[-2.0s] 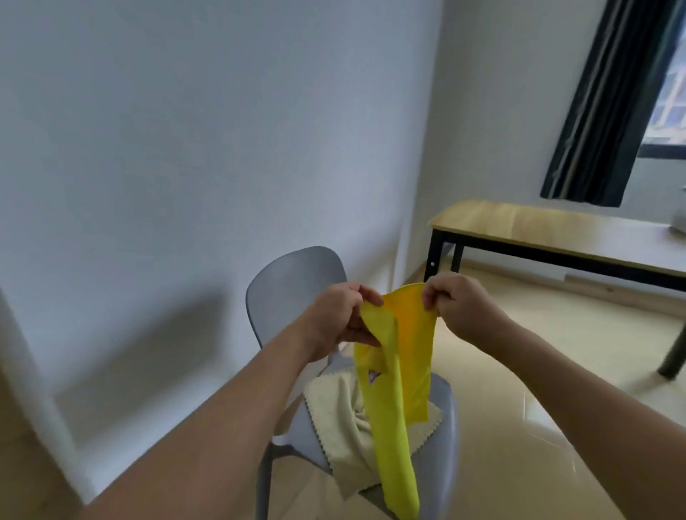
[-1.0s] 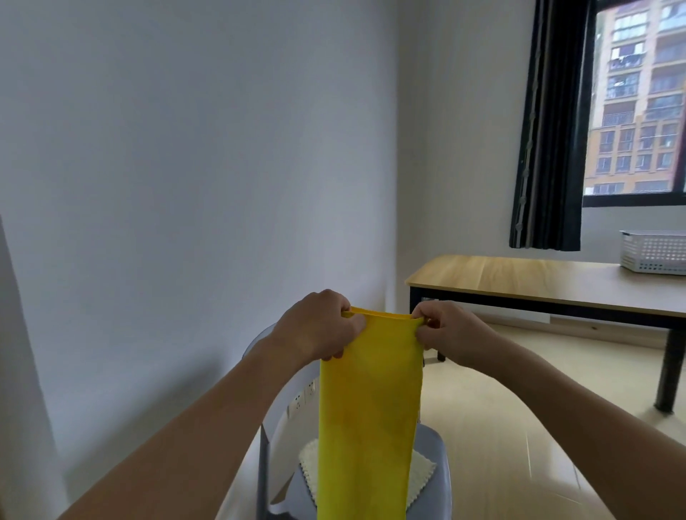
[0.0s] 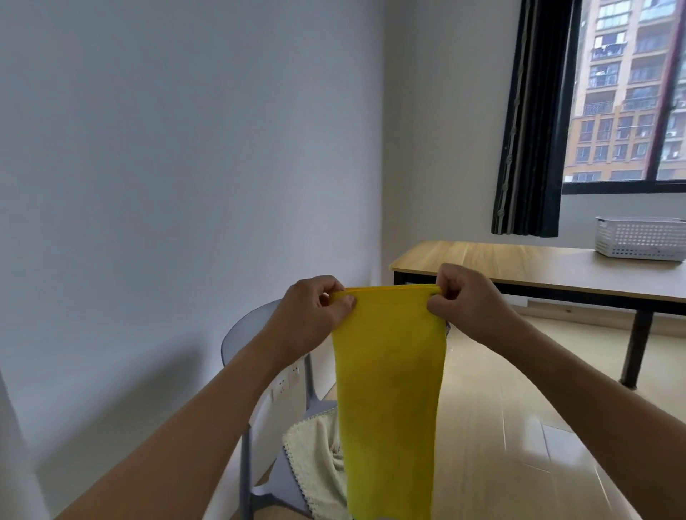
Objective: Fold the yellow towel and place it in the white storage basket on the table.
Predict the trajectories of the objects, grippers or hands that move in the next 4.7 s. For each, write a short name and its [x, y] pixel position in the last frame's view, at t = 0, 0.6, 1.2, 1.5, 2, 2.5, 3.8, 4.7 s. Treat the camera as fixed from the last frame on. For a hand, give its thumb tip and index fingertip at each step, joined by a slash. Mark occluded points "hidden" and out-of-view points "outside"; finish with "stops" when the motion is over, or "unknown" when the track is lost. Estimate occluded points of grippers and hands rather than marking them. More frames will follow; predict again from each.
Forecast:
yellow towel: [388, 399] [386, 374] [394, 476] outside [371, 493] [373, 492] [374, 432] [379, 495]
left hand: [353, 292]/[347, 307] [351, 276]/[351, 278] [368, 450]/[368, 447] [348, 511]/[361, 517] [335, 445]/[336, 452] [335, 441]/[339, 442] [343, 401]/[351, 402] [352, 478]/[350, 480]
right hand: [427, 299]/[438, 298] [427, 275]/[413, 273] [439, 438]/[435, 450] [435, 500]/[427, 505] [384, 438]/[378, 440] [375, 439]/[369, 438] [390, 383]/[381, 375] [408, 472]/[402, 473]

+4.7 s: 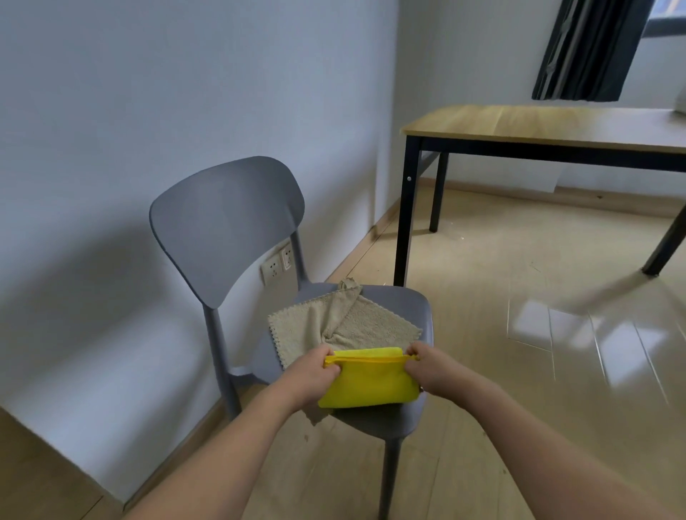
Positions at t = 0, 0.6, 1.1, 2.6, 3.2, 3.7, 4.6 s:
yellow towel: [370, 381] [363, 369] [396, 326] outside outside outside outside
left hand: [339, 364]/[337, 366] [331, 343]/[326, 344] [356, 279]/[362, 285] outside outside outside outside
right hand: [406, 359]/[399, 359] [393, 345]/[395, 352] [429, 290]/[422, 303] outside outside outside outside

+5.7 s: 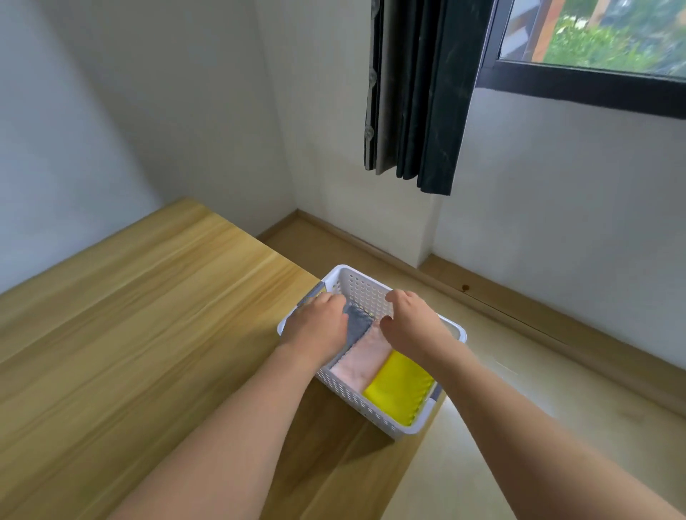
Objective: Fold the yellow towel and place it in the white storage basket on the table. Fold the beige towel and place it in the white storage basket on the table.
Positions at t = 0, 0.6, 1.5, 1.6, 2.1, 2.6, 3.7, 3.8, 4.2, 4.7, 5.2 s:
left hand: [343, 308]/[340, 304] outside outside outside outside outside outside outside outside outside outside
right hand: [393, 317]/[390, 304] [63, 474]/[97, 399] outside outside outside outside outside outside outside outside outside

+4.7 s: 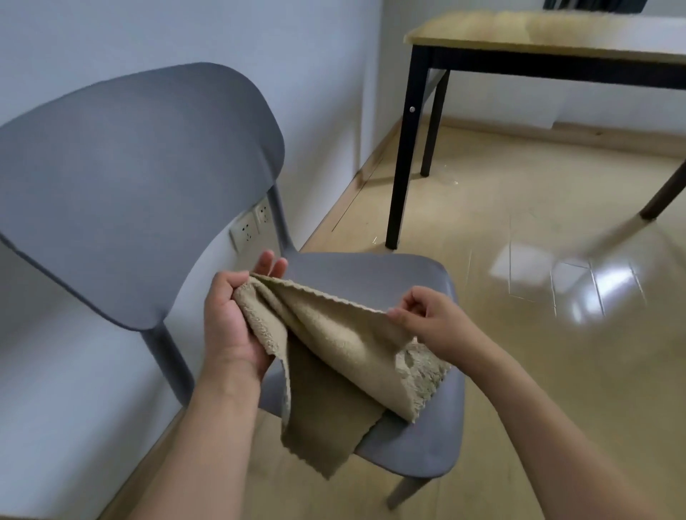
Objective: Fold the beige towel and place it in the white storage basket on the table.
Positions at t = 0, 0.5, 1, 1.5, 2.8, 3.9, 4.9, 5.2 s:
beige leaf-print towel: [338, 365] [339, 363] [341, 362] [360, 366] [371, 348] hidden [405, 413] [394, 387]
left hand: [256, 271]/[269, 257] [315, 275]/[321, 288] [335, 288]/[330, 307] [347, 301]/[377, 297] [355, 285]/[364, 281] outside [362, 436]/[371, 430] [329, 358]/[337, 356]
right hand: [385, 308]/[401, 318] [370, 318]/[371, 301] [366, 298]/[368, 303] [417, 308]/[399, 315] [406, 282]/[405, 288] outside [468, 403]/[461, 411] [430, 332]/[421, 333]

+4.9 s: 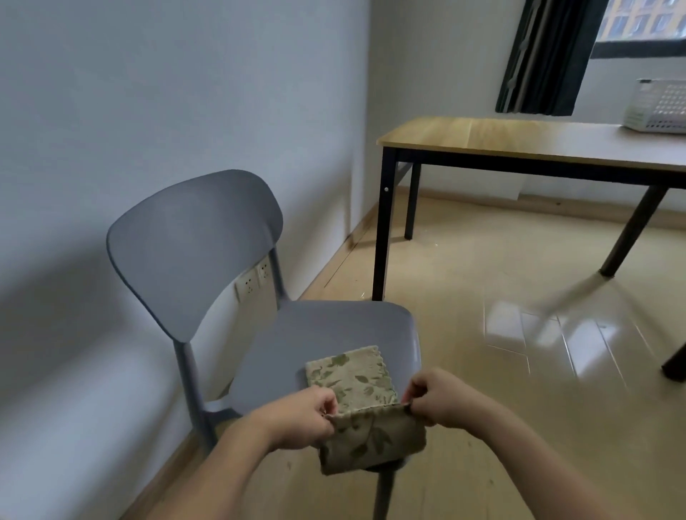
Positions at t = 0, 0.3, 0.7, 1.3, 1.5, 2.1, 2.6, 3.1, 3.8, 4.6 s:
beige leaf-print towel: [362, 410] [359, 397] [354, 382] [346, 320] [353, 383] [356, 375] [363, 371] [396, 318] [452, 40] outside
left hand: [331, 427]/[337, 422] [311, 378]/[317, 376] [319, 354]/[318, 352] [320, 342]/[324, 332] [330, 409]/[336, 402] [317, 350]/[315, 362] [327, 345]/[320, 364] [362, 279]/[361, 299] [407, 21]/[401, 20] outside
right hand: [411, 404]/[404, 409] [389, 357]/[382, 358] [371, 339]/[363, 335] [377, 329]/[377, 325] [393, 400]/[388, 393] [381, 362]/[388, 360] [382, 356]/[382, 358] [414, 283]/[408, 312] [472, 53]/[462, 75] outside

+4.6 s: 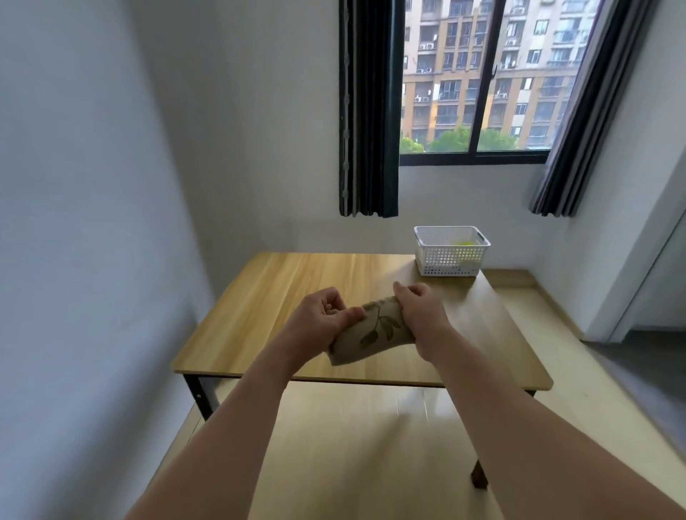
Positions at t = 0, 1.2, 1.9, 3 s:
beige leaf-print towel: [371, 330] [525, 221] [495, 193] [457, 238]
left hand: [365, 306]/[347, 316] [513, 217]/[509, 220] [486, 196]/[485, 196] [445, 230]/[439, 231]
right hand: [395, 281]/[395, 291] [521, 214]/[514, 212] [489, 191]/[484, 190] [460, 226]/[454, 227]

